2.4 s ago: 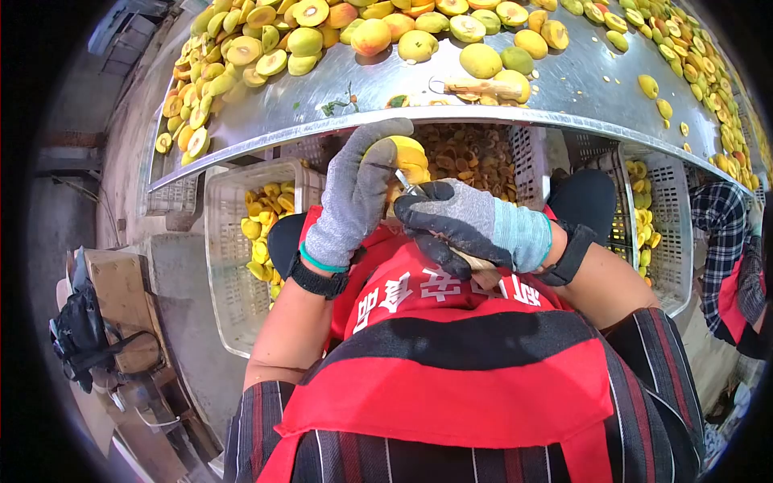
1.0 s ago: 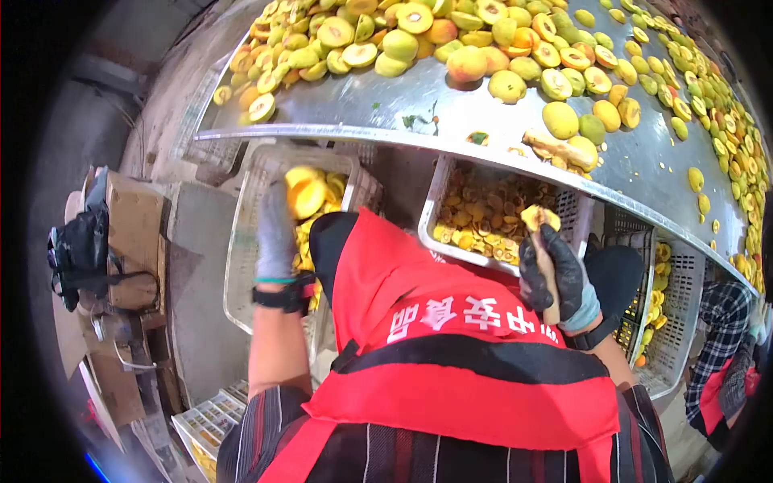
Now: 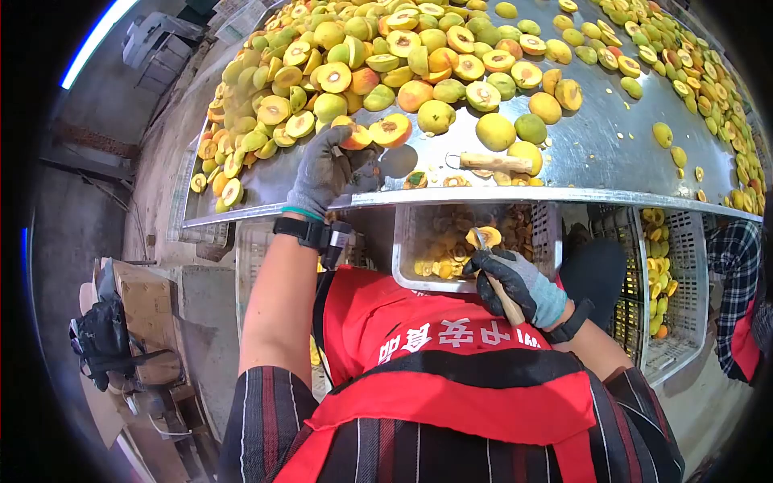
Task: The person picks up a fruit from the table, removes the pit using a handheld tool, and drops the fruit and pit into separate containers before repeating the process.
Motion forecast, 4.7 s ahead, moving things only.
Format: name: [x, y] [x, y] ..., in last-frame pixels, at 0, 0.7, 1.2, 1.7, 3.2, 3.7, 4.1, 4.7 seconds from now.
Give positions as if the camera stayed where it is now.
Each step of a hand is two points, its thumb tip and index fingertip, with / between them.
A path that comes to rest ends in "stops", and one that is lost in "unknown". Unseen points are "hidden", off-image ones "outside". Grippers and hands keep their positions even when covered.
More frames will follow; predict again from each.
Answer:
wooden-handled pitting tool: [496, 280] [466, 287] [452, 270] [440, 280] [506, 295] [499, 292] [450, 259] [436, 261]
orange-yellow peach half: [354, 136] [406, 234] [416, 257] [424, 262] [297, 265] hidden hidden hidden
blushed yellow peach half: [390, 130] [366, 182] [366, 182] [366, 182] [366, 182] [378, 177] [397, 251] [383, 292]
peach pit with flesh: [483, 238] [456, 239] hidden hidden hidden hidden hidden hidden
left hand: [340, 126]/[356, 123] [384, 227]/[405, 193] [396, 247]/[424, 216] [409, 239]/[434, 224] [285, 253]/[292, 240] [386, 176]/[373, 161] [397, 212]/[411, 187] [391, 254]/[403, 206]
right hand: [481, 257]/[469, 274] [442, 274]/[445, 283] [437, 297]/[447, 283] [434, 296]/[438, 289] [505, 261]/[492, 292] [495, 265]/[480, 291] [434, 256]/[433, 263] [431, 288]/[437, 280]

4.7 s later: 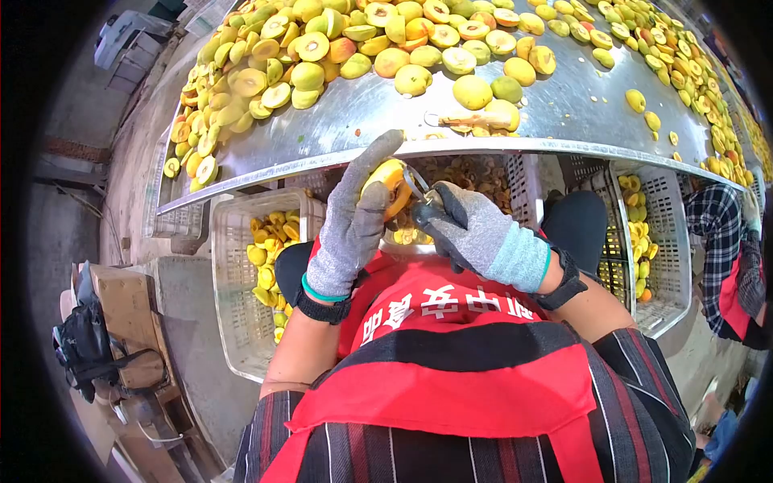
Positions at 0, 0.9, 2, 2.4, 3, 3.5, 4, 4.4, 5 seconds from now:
wooden-handled pitting tool: [425, 199] [420, 227] [457, 260] [456, 255] [480, 228] [467, 219] [477, 234] [452, 236] [385, 256]
blushed yellow peach half: [388, 187] [405, 203] [422, 207] [416, 203] [281, 215] hidden hidden hidden hidden
green-yellow peach half: [307, 77] [307, 77] [307, 77] [307, 77] [307, 77] [307, 77] [319, 95] [333, 116] [334, 226]
pale green peach half: [306, 98] [306, 98] [306, 98] [306, 98] [306, 98] [306, 98] [297, 116] [331, 128] [331, 128]
left hand: [382, 183]/[391, 142] [404, 182]/[414, 171] [409, 179]/[434, 172] [390, 179]/[427, 164] [248, 210]/[288, 184] [273, 124]/[260, 112] [325, 96]/[323, 88] [317, 129]/[311, 107] [297, 222]/[332, 211]
right hand: [422, 226]/[428, 221] [409, 244]/[420, 259] [424, 247]/[423, 265] [430, 223]/[426, 250] [476, 178]/[469, 221] [462, 185]/[454, 220] [461, 191]/[450, 215] [448, 204]/[438, 229] [361, 223]/[368, 242]

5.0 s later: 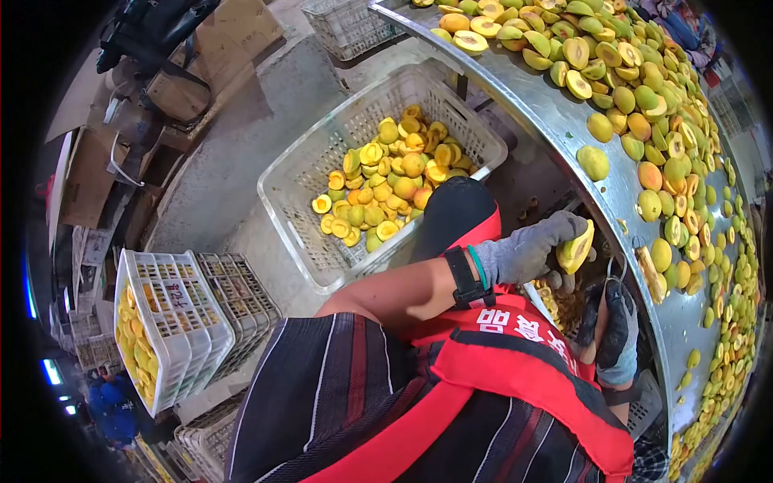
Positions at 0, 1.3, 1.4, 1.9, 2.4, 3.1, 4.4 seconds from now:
wooden-handled pitting tool: [600, 316] [604, 293] [605, 292] [606, 289] [607, 339] [624, 331] [648, 291]
green-yellow peach half: [575, 246] [594, 254] [599, 257] [619, 262] [614, 275] [608, 247] hidden
pale green peach half: [592, 162] [592, 162] [592, 162] [592, 162] [592, 162] [592, 162] [611, 243]
left hand: [572, 216]/[588, 239] [596, 216]/[613, 245] [604, 224]/[617, 243] [634, 289]/[629, 233] [632, 285]/[630, 262] [615, 227]/[623, 233] [634, 213]/[642, 241]
right hand: [615, 285]/[596, 292] [600, 299]/[590, 301] [601, 297]/[591, 301] [601, 297]/[597, 293] [611, 315]/[590, 327] [638, 303]/[624, 324] [644, 303]/[633, 298]

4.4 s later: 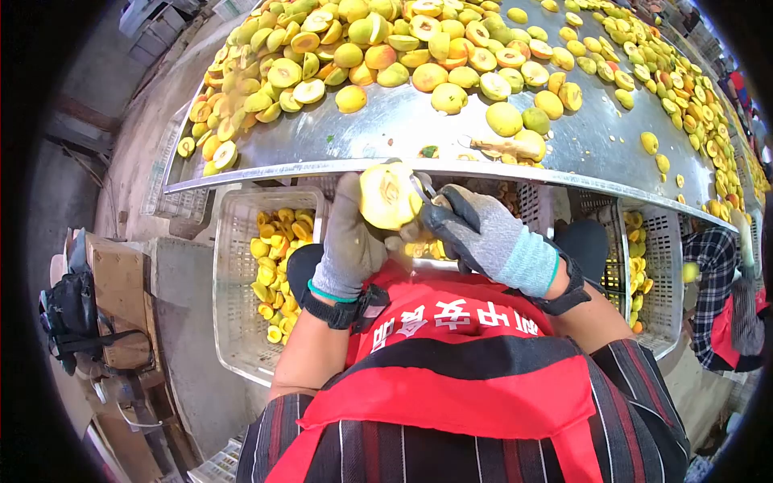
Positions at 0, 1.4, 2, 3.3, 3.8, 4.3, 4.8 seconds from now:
wooden-handled pitting tool: [435, 205] [423, 244] [453, 279] [473, 267] [494, 250] [499, 245] [481, 211]
pale green peach half: [390, 196] [400, 222] [408, 218] [399, 195] [268, 249] hidden hidden
golden peach half: [350, 99] [350, 99] [350, 99] [350, 99] [350, 99] [360, 102] [376, 151]
left hand: [346, 173]/[402, 166] [395, 215]/[401, 184] [406, 208]/[409, 182] [360, 185]/[392, 170] [246, 216]/[255, 209] [364, 116]/[354, 89] [349, 143]/[385, 127]
right hand: [430, 226]/[434, 224] [417, 255]/[423, 266] [424, 239]/[425, 279] [468, 230]/[451, 263] [486, 221]/[478, 252] [490, 218]/[479, 241] [472, 208]/[468, 224]

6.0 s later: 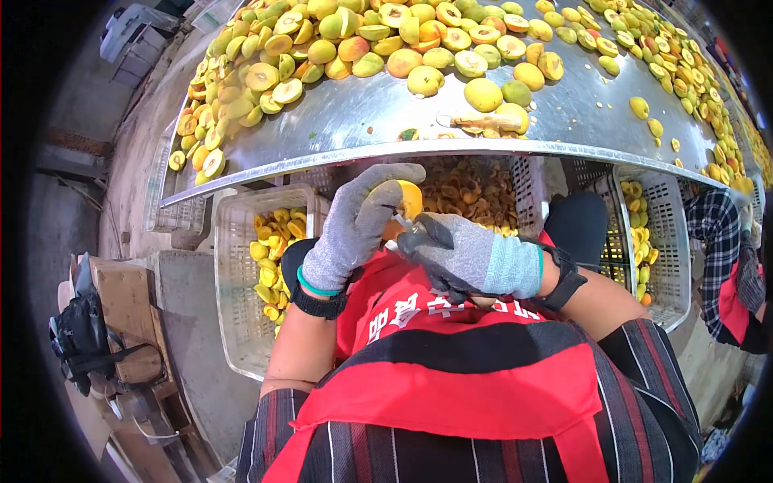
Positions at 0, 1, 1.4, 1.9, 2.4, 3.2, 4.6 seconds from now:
wooden-handled pitting tool: [413, 229] [462, 240] [520, 195] [558, 72] [474, 28] [398, 13] [533, 192]
golden peach half: [405, 200] [386, 178] [280, 233] hidden hidden hidden hidden
heap of peach halves: [386, 27] [386, 27] [386, 27] [386, 27] [382, 29] [373, 89] [380, 79]
left hand: [393, 183]/[415, 174] [339, 164]/[389, 146] [266, 222]/[272, 208] [271, 55]/[257, 46] outside [337, 47]/[337, 25] [393, 156]/[441, 152]
right hand: [403, 246]/[412, 261] [458, 193]/[437, 230] [504, 174]/[495, 180] [550, 45]/[551, 53] [464, 5]/[464, 10] [382, 15]/[383, 23] [531, 194]/[517, 200]

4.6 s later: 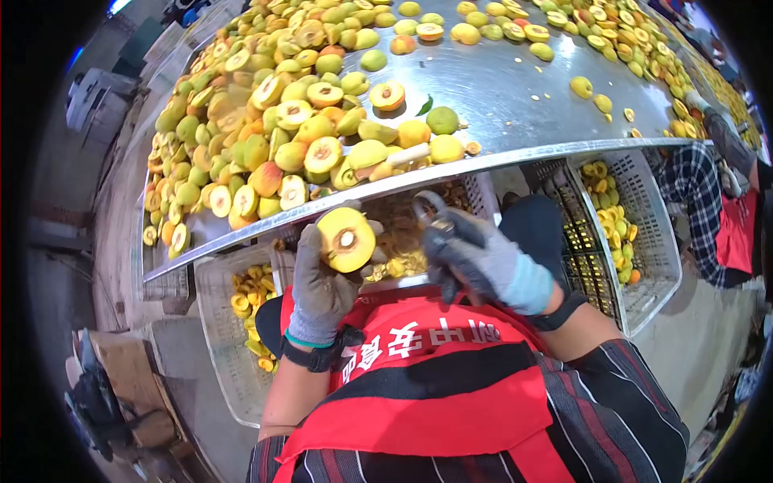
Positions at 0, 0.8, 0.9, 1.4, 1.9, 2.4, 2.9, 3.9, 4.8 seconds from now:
wooden-handled pitting tool: [442, 229] [390, 248] [381, 253] [365, 254] [364, 281] [374, 287] [370, 288] [404, 306] [411, 270]
large yellow peach half: [345, 239] [343, 245] [339, 249] [327, 255] [332, 266] [343, 264] [349, 275] [273, 271] hidden
peach pit with flesh: [345, 239] [345, 245] [341, 249] [341, 258] hidden hidden hidden [366, 251] hidden
left hand: [301, 227]/[350, 208] [296, 237]/[343, 206] [296, 243]/[340, 208] [343, 278]/[313, 213] [340, 273]/[334, 223] [353, 264]/[342, 226] [345, 268]/[364, 240] [237, 273]/[272, 252] [242, 177]/[235, 162]
right hand: [436, 234]/[430, 240] [383, 273]/[395, 257] [379, 276]/[394, 261] [367, 282]/[379, 263] [360, 307]/[371, 300] [359, 303]/[370, 306] [359, 314]/[376, 309] [378, 274]/[377, 307] [398, 236]/[389, 272]

